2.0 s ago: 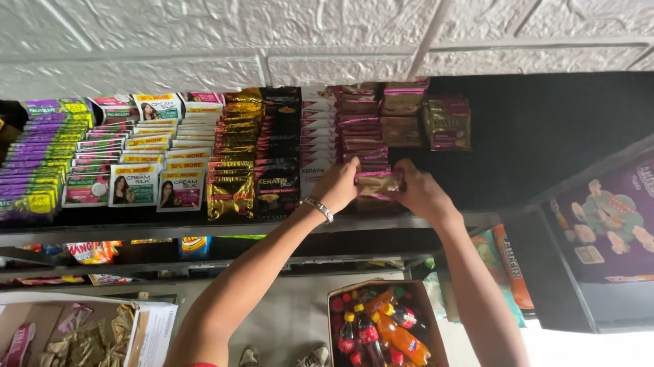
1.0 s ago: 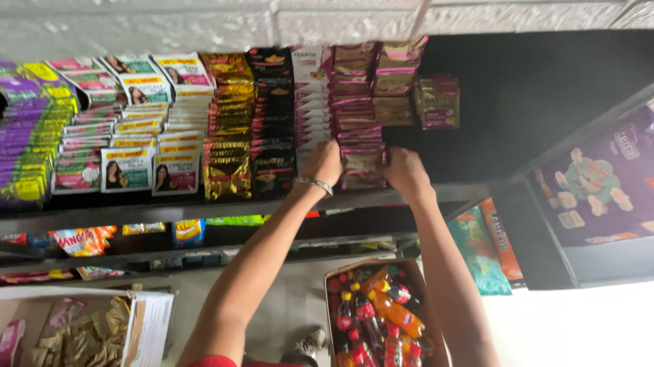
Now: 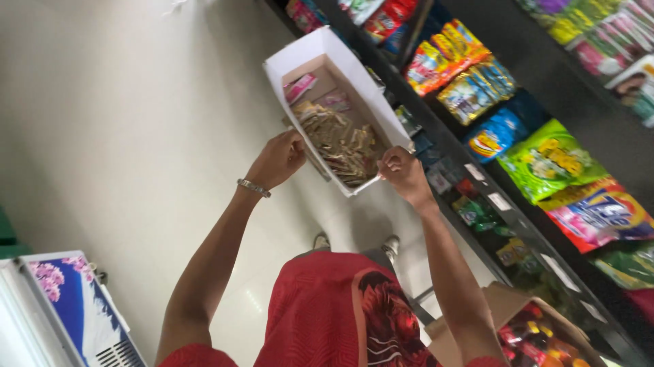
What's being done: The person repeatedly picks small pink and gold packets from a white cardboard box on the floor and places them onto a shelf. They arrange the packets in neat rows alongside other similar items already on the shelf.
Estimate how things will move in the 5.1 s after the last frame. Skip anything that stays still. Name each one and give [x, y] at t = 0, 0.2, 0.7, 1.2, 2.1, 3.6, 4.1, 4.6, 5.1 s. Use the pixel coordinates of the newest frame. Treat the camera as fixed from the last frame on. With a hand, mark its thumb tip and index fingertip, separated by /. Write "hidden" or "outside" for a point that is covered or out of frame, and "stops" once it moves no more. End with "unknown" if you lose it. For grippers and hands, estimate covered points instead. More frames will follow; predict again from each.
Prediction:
pink and gold sachet: hidden hidden hidden [295, 79] [287, 33] outside outside outside outside
left hand: [304, 153]/[298, 148] [253, 140]/[256, 128] [251, 73]/[251, 62] [277, 57]/[284, 53] [285, 58]/[290, 65] outside outside outside outside
right hand: [380, 164]/[385, 163] [337, 142]/[341, 143] [311, 93]/[310, 93] [296, 88]/[304, 87] [275, 53]/[275, 46] outside [633, 364]/[650, 361] outside outside

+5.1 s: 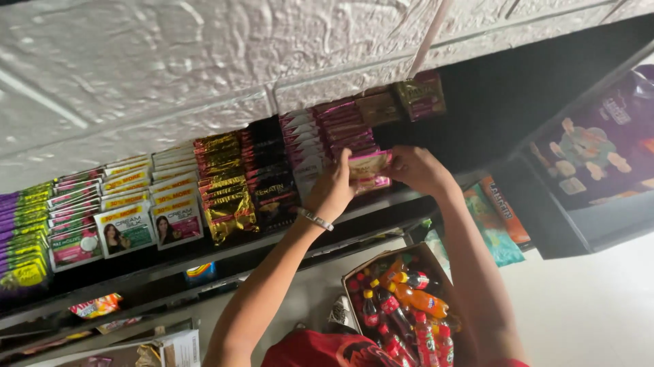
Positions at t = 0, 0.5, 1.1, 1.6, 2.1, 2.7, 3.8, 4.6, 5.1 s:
pink and gold sachet: [370, 170] [368, 172] [363, 172] [296, 232] hidden hidden hidden hidden hidden
pink and gold sachet: [99, 362] [99, 362] [99, 362] [99, 362] [99, 362] [99, 362] outside outside outside
left hand: [359, 182]/[347, 153] [344, 185]/[335, 151] [341, 181]/[329, 144] [176, 344]/[150, 321] outside outside outside outside outside
right hand: [382, 172]/[386, 163] [373, 178]/[388, 164] [368, 177]/[386, 161] [167, 334]/[154, 304] outside outside outside/[64, 363] outside outside

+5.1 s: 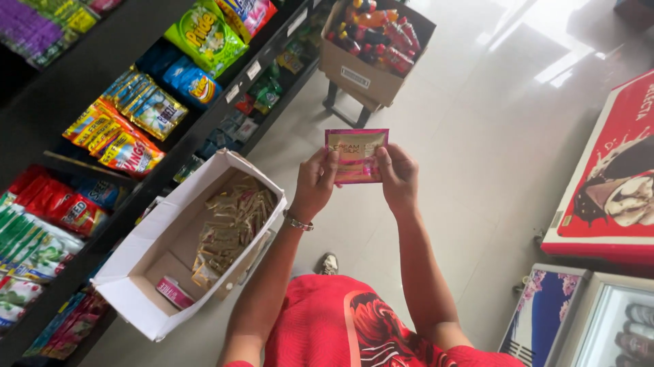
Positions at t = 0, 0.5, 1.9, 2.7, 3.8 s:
pink and gold sachet: [357, 156] [349, 64] outside outside outside
left hand: [335, 153]/[343, 162] [333, 43]/[330, 10] outside outside [208, 283]/[195, 293]
right hand: [383, 150]/[372, 151] [364, 68]/[361, 56] outside outside [216, 233]/[218, 235]

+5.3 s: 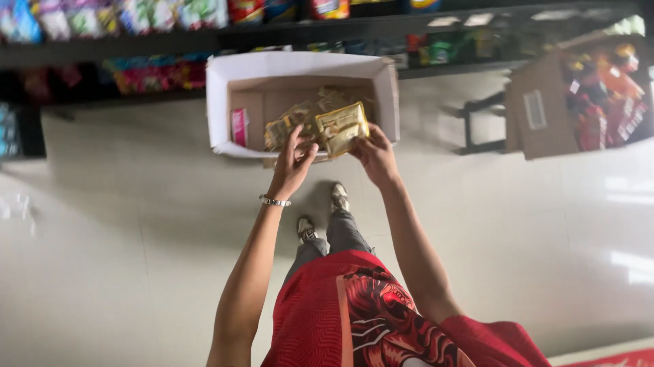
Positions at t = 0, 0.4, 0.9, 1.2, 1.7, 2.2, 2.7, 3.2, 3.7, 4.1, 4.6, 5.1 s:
gold sachet with orange edges: [342, 128] [512, 148] outside outside outside outside outside outside outside stops
left hand: [314, 149]/[301, 126] [501, 148]/[506, 129] outside outside outside outside outside outside outside outside [345, 123]/[335, 123] [305, 151]/[300, 136]
right hand: [361, 138]/[360, 128] [538, 169]/[537, 149] outside outside outside outside outside outside outside outside [375, 103]/[375, 99] [301, 124]/[294, 106]

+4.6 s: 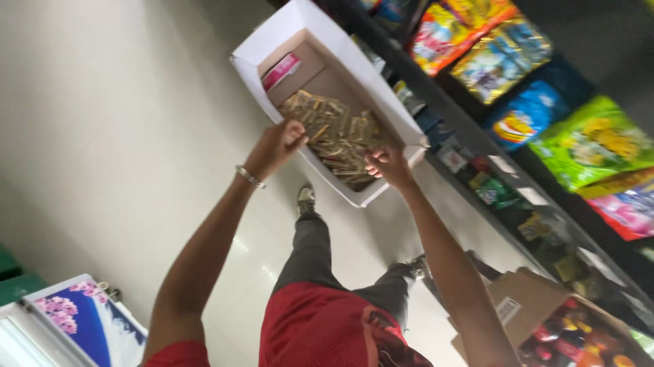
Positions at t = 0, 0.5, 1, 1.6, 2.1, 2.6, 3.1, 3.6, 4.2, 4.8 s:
gold sachet with orange edges: hidden hidden [326, 121] [525, 244] outside outside outside outside outside outside
left hand: [306, 139]/[300, 131] [285, 133]/[295, 120] [307, 105]/[310, 88] [543, 256]/[540, 247] outside outside outside outside outside [396, 134]/[397, 116]
right hand: [367, 158]/[373, 158] [323, 119]/[333, 101] [329, 117]/[335, 113] [524, 278]/[527, 272] outside outside outside outside outside [427, 159]/[421, 154]

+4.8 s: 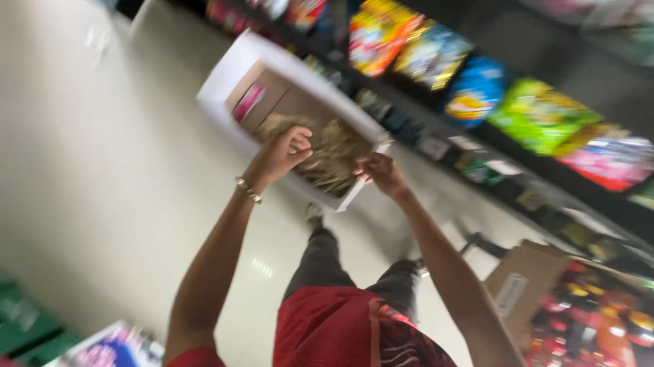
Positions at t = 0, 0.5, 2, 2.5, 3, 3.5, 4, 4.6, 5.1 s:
gold sachet with orange edges: hidden [309, 131] outside outside outside outside hidden hidden hidden
left hand: [311, 152]/[309, 136] [275, 165]/[279, 156] outside outside outside outside outside [261, 115]/[263, 113] [257, 127]/[257, 128]
right hand: [362, 165]/[358, 161] [300, 140]/[314, 128] outside outside outside outside outside [316, 130]/[319, 128] [288, 119]/[301, 107]

